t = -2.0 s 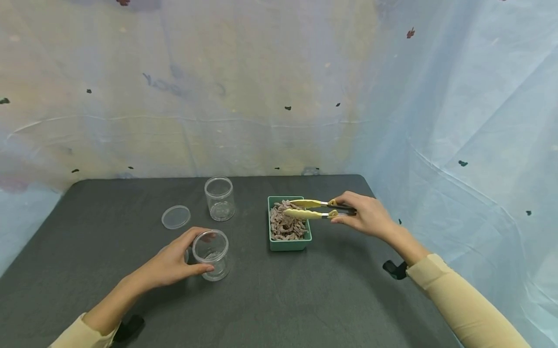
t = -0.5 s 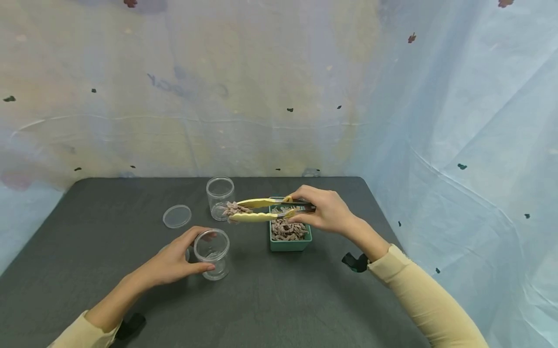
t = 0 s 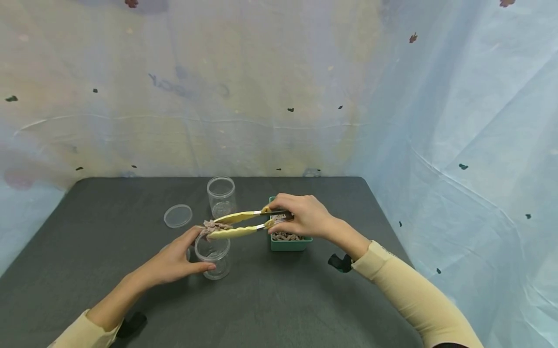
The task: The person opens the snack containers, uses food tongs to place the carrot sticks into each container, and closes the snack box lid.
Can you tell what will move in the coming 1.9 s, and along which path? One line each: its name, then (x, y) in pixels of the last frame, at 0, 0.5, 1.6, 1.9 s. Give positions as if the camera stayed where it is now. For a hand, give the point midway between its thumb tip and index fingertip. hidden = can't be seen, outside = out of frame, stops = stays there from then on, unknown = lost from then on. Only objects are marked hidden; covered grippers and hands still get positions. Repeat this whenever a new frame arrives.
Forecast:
yellow food tongs: (251, 221) (245, 232) (268, 220) (297, 212)
bunch of brownish snack sticks: (214, 228) (209, 239) (217, 265) (217, 265)
right hand: (264, 224) (257, 233) (280, 223) (306, 216)

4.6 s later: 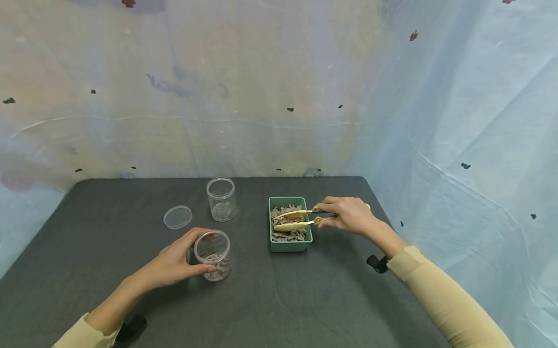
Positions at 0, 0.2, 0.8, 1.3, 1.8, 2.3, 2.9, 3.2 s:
yellow food tongs: (311, 217) (312, 217) (316, 217) (317, 211) (319, 210) (319, 209) (318, 206) (313, 203)
bunch of brownish snack sticks: (283, 221) (283, 221) (285, 217) (284, 210) (287, 207) (287, 206) (285, 202) (279, 201)
right hand: (313, 221) (315, 221) (319, 221) (322, 216) (325, 215) (326, 214) (325, 212) (321, 210)

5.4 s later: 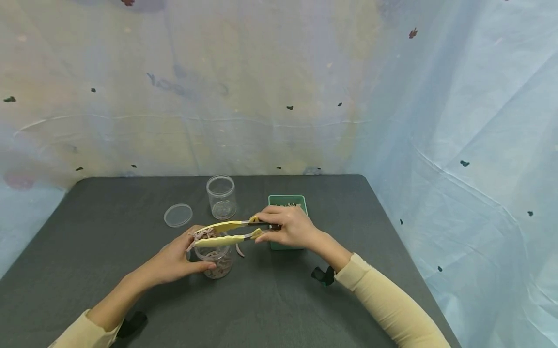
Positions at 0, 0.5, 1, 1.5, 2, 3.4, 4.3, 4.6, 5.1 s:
yellow food tongs: (239, 231) (242, 233) (244, 231) (246, 232) (243, 233) (238, 235) (242, 231) (246, 229) (280, 214)
bunch of brownish snack sticks: (204, 236) (208, 237) (213, 240) (215, 254) stops
right hand: (251, 233) (254, 236) (257, 235) (257, 234) (256, 235) (250, 235) (254, 231) (259, 231) (291, 217)

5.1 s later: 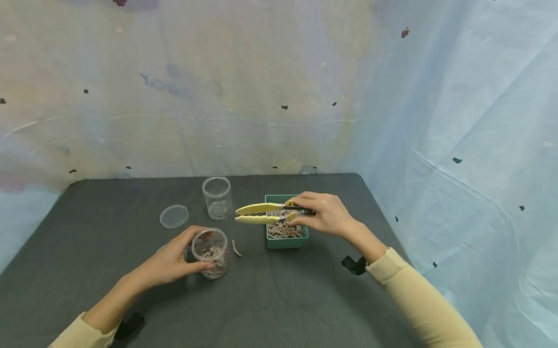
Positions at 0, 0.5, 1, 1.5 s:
yellow food tongs: (276, 213) (310, 206) (311, 206) (302, 204)
right hand: (287, 216) (315, 209) (312, 208) (299, 204)

